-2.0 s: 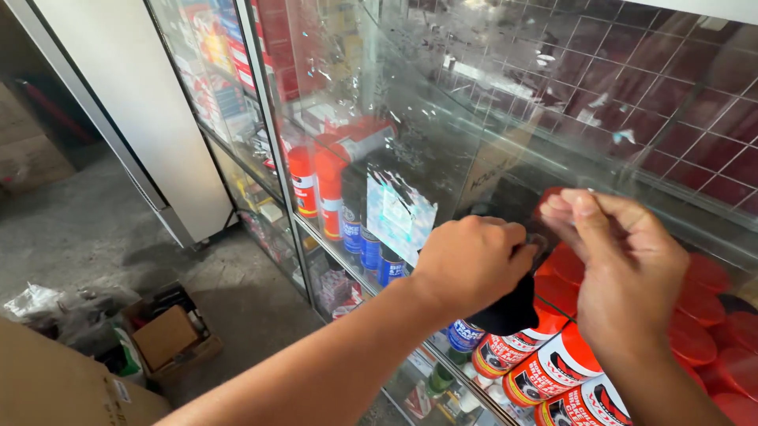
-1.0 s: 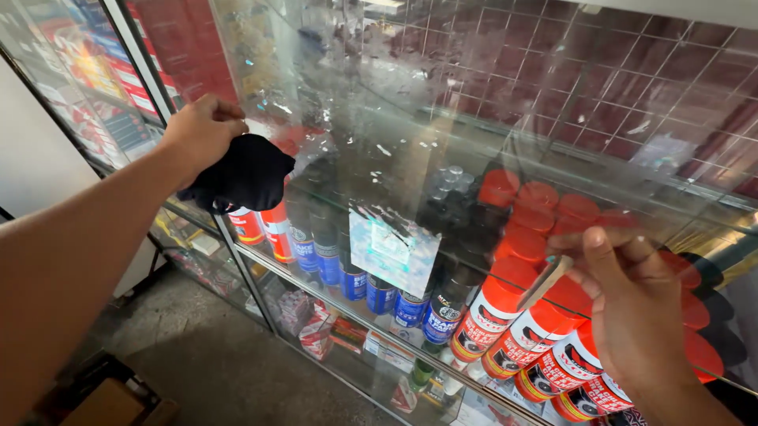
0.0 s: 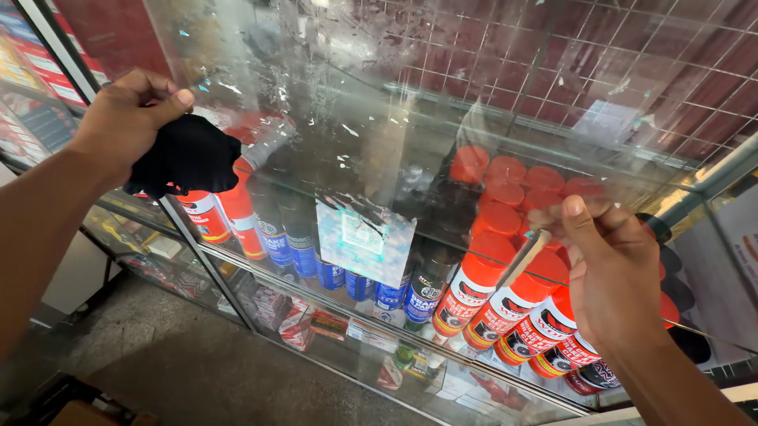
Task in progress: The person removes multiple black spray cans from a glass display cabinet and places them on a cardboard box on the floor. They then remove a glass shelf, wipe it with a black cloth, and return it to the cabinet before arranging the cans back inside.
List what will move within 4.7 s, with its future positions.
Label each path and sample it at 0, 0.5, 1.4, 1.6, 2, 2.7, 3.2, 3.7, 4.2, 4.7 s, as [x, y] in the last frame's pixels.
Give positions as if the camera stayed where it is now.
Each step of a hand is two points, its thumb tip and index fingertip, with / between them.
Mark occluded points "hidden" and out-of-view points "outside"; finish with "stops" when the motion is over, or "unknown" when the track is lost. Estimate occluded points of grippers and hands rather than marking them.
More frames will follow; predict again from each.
black cloth with strap: [187, 157] [193, 163] [163, 294] [114, 351] outside hidden hidden hidden hidden hidden
rectangular glass pane with sticker: [385, 148] [375, 150] [353, 224] [325, 236] [244, 407] hidden hidden hidden hidden hidden
left hand: [191, 96]/[182, 98] [182, 94]/[181, 99] [146, 229]/[157, 237] [74, 279]/[87, 285] outside unknown
right hand: [577, 207]/[571, 211] [574, 210]/[574, 219] [527, 244]/[519, 247] [516, 232]/[507, 239] [467, 262]/[466, 270] unknown

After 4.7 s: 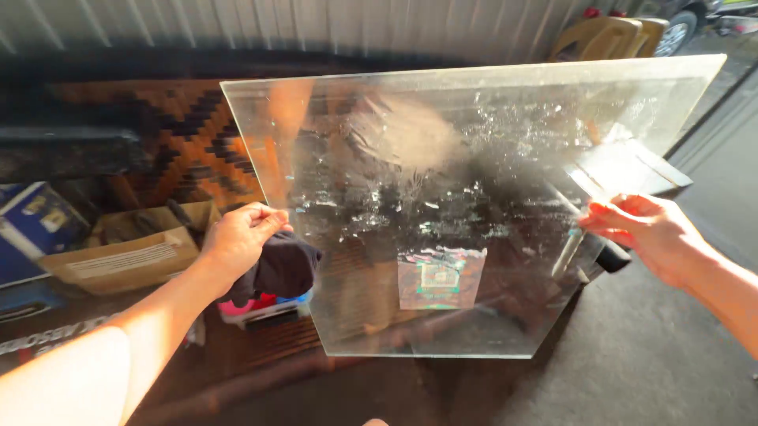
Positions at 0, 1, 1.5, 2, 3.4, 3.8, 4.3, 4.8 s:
black cloth with strap: [277, 267] [273, 185] [262, 160] [261, 155] outside hidden hidden hidden
rectangular glass pane with sticker: [444, 213] [383, 129] [368, 104] [359, 95] hidden hidden hidden hidden
left hand: [281, 216]/[282, 225] [277, 145]/[270, 148] [266, 120]/[260, 122] [266, 115]/[254, 115] unknown
right hand: [598, 205]/[591, 210] [474, 132]/[471, 137] [459, 102]/[459, 109] [443, 90]/[449, 97] unknown

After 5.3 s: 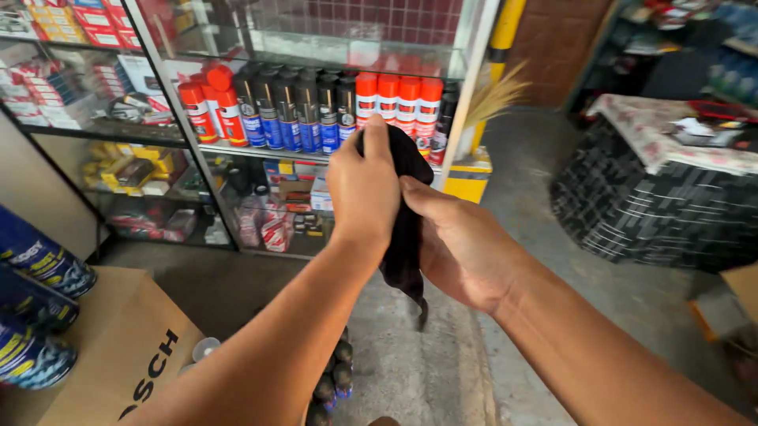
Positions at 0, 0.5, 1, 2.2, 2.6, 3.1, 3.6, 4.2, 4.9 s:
black cloth with strap: [403, 207] [368, 95] [363, 31] [340, 34] stops
glass pane with broken corner: hidden [241, 87] [241, 87] [254, 102] [277, 90] [287, 84] [289, 85] [292, 85] [293, 125]
left hand: [374, 112]/[383, 133] [332, 64]/[337, 60] [285, 47]/[288, 48] [212, 73]/[212, 71] [188, 34]/[190, 43] [202, 13]/[197, 32] [201, 16]/[195, 34] [201, 12]/[196, 31] [194, 58]/[196, 77]
right hand: [406, 180]/[375, 180] [370, 79]/[365, 84] [360, 23]/[365, 19] [307, 27]/[302, 31] [349, 37]/[344, 41] [360, 36]/[356, 43] [360, 35]/[356, 41] [362, 36]/[359, 42] [364, 60]/[360, 68]

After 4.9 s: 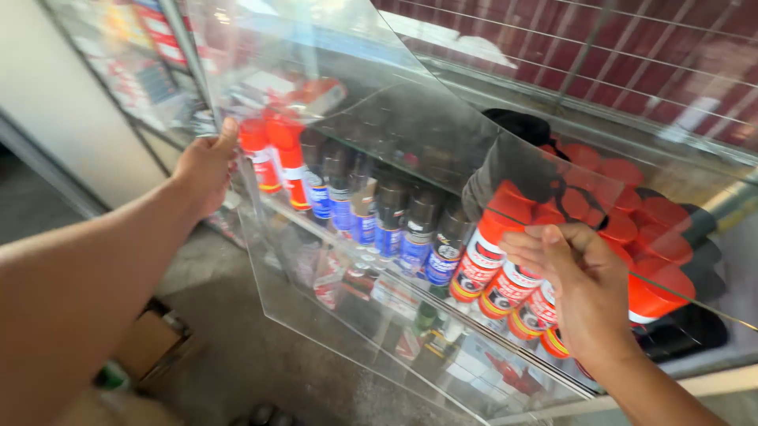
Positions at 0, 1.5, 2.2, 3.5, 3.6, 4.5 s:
right hand: [552, 232]/[533, 237] outside unknown

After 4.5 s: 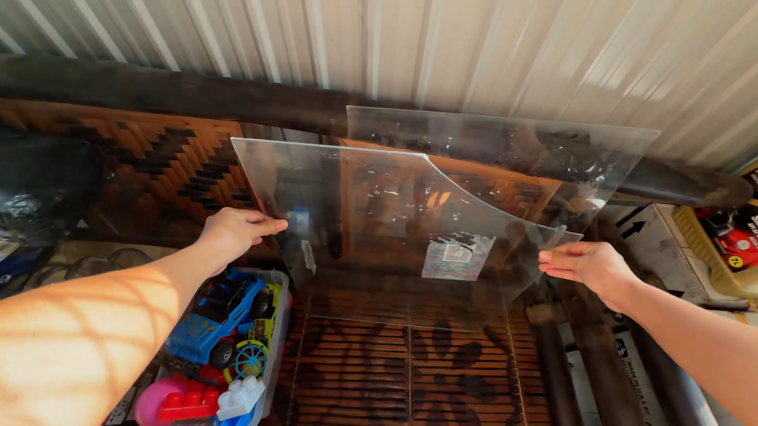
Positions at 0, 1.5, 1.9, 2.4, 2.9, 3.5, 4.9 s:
glass pane with broken corner: [409, 243] [364, 212] [302, 168] hidden hidden hidden hidden
left hand: [284, 226]/[274, 226] [245, 209]/[222, 196] [143, 270]/[129, 258] outside unknown
right hand: [547, 255]/[546, 259] [465, 200]/[471, 204] [308, 230]/[329, 208] outside unknown

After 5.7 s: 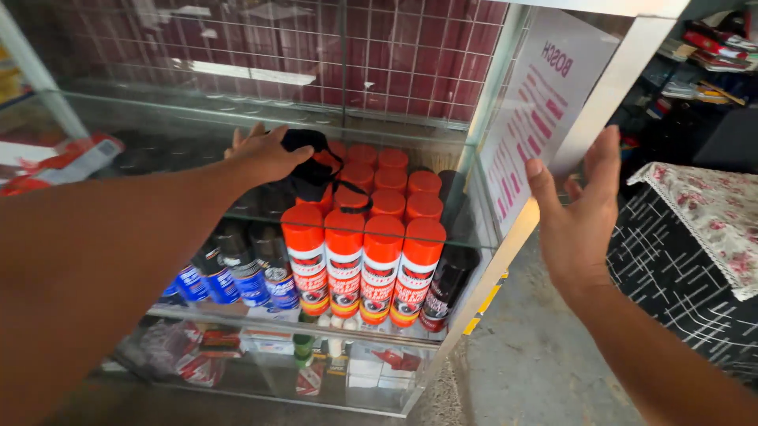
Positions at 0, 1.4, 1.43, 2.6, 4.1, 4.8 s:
black cloth with strap: [303, 163] [198, 169] [200, 170] [453, 184] [435, 200] [267, 190]
left hand: [312, 150]/[284, 125] [221, 170]/[201, 146] [221, 167]/[202, 144] [472, 178]/[470, 162] [447, 219]/[445, 196] [284, 191]/[280, 168]
right hand: [531, 162]/[615, 126] [559, 155]/[575, 131] [559, 155]/[575, 133] [546, 169]/[576, 147] [455, 216]/[524, 155] [347, 210]/[370, 164]

